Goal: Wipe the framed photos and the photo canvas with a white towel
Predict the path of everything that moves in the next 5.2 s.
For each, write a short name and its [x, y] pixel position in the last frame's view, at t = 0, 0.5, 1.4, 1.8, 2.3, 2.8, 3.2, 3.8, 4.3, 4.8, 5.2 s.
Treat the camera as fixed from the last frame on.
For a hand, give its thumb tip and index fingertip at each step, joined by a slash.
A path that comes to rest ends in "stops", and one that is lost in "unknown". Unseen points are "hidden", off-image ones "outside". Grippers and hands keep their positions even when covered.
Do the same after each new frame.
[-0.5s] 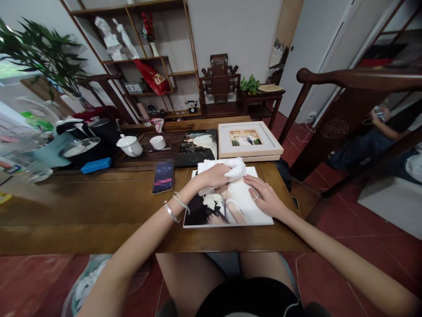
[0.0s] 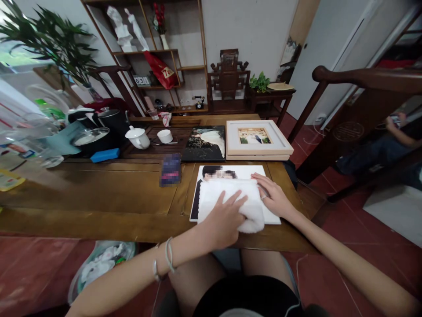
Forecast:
white towel: [231, 203] [229, 189] [207, 180] [210, 212] [212, 174] [212, 191] [211, 175] [219, 173] [235, 214] [234, 199] [234, 207]
left hand: [236, 231]/[244, 224] [233, 210]/[241, 205] [207, 198]/[218, 192] [208, 236]/[220, 232] [221, 191]/[225, 184] [216, 218]/[224, 214] [220, 191]/[223, 184] [232, 189]/[233, 182] [247, 243]/[248, 232] [250, 218]/[248, 209] [253, 219]/[248, 213]

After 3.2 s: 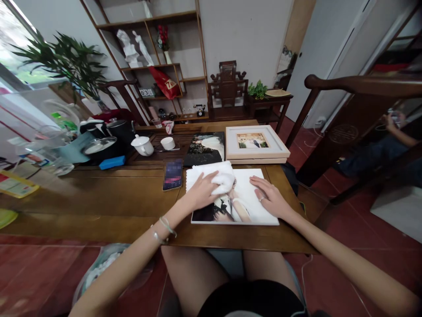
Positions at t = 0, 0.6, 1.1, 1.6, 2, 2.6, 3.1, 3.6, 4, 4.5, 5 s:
white towel: [211, 178] [219, 176] [234, 215] [233, 201] [233, 209] [230, 205] [245, 171] [220, 171] [239, 211] [231, 183] [217, 215]
left hand: [220, 193]/[223, 187] [231, 191]/[232, 185] [246, 243]/[247, 233] [249, 219]/[247, 210] [252, 220]/[247, 214] [240, 220]/[242, 218] [260, 172]/[262, 169] [230, 183]/[230, 181] [248, 234]/[252, 229] [241, 201]/[244, 195] [223, 240]/[229, 235]
right hand: [256, 190]/[247, 183] [256, 190]/[247, 183] [256, 190]/[247, 182] [256, 191]/[247, 183] [257, 191]/[247, 183] [256, 190]/[248, 183] [256, 190]/[247, 184] [256, 190]/[247, 183] [257, 194]/[247, 183] [258, 190]/[252, 177] [259, 188]/[255, 175]

